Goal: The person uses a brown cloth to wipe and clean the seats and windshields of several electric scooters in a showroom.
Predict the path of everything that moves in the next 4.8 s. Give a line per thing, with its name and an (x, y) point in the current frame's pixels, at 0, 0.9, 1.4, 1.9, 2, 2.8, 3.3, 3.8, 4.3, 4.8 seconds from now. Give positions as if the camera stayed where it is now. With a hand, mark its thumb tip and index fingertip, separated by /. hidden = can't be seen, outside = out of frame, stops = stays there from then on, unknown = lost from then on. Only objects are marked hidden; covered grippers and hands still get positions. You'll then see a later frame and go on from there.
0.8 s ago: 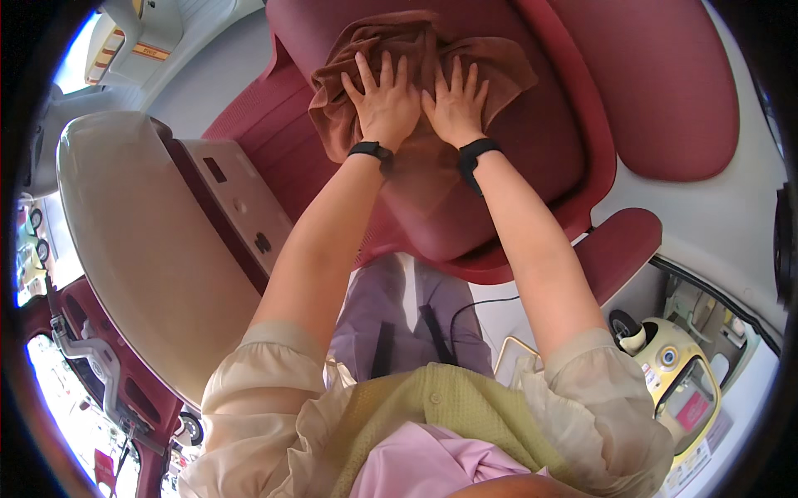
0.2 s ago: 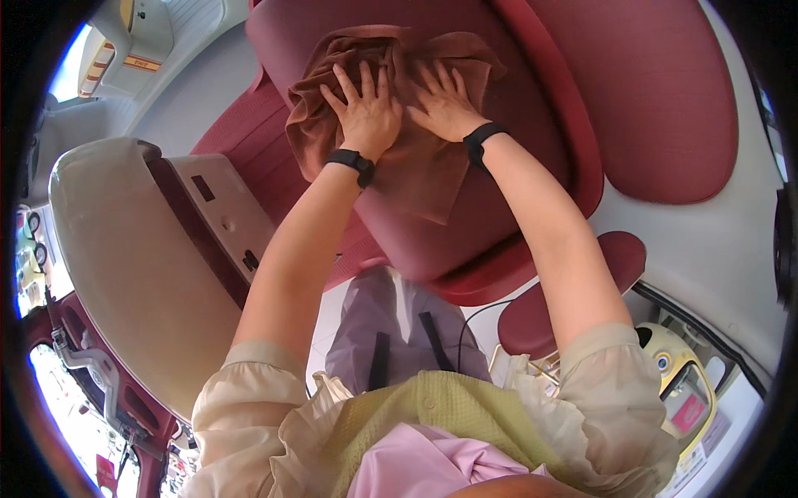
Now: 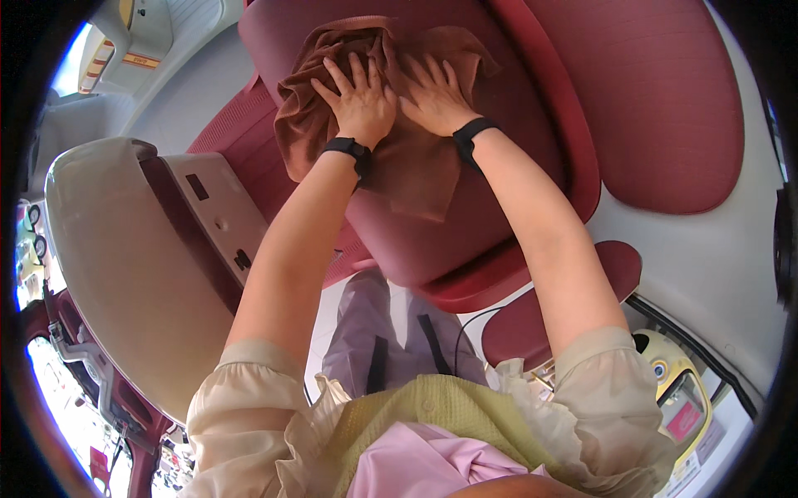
brown cloth: (394, 106) (447, 132) (415, 172) (409, 181) (413, 174) (380, 79) (355, 50) (346, 41) (349, 25) (346, 15)
left hand: (387, 85)/(372, 54) (497, 195)/(507, 164) (412, 244)/(409, 231) (400, 160)/(400, 137) (392, 146)/(392, 129) (350, 61)/(337, 37) (338, 51)/(329, 28) (332, 24)/(327, 4) (337, 6)/outside (337, 0)/outside
right hand: (401, 94)/(397, 63) (512, 185)/(519, 167) (434, 247)/(440, 244) (407, 239)/(435, 220) (425, 230)/(453, 209) (406, 82)/(433, 56) (368, 44)/(383, 14) (359, 42)/(366, 10) (356, 32)/(363, 2) outside

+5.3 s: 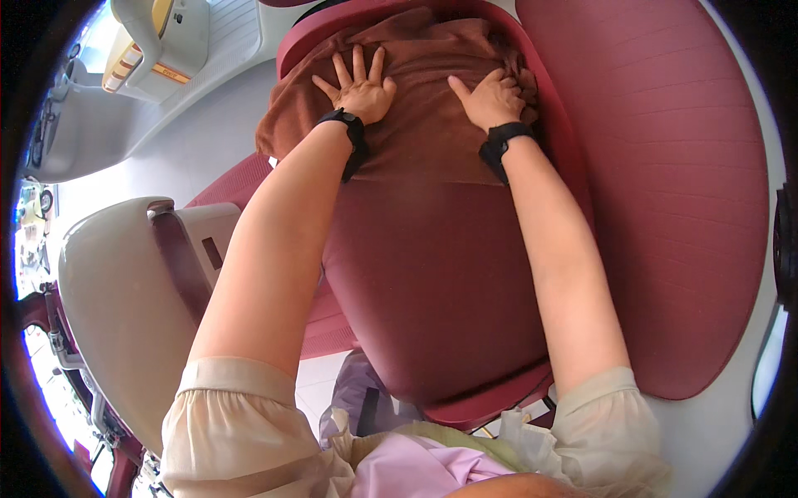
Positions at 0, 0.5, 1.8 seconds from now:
brown cloth: (411, 102) (413, 115) (360, 175)
left hand: (389, 73)/(379, 47) (389, 76)/(378, 48) (353, 169)/(325, 138)
right hand: (455, 77)/(505, 67) (413, 189)/(453, 156) (366, 233)/(377, 193)

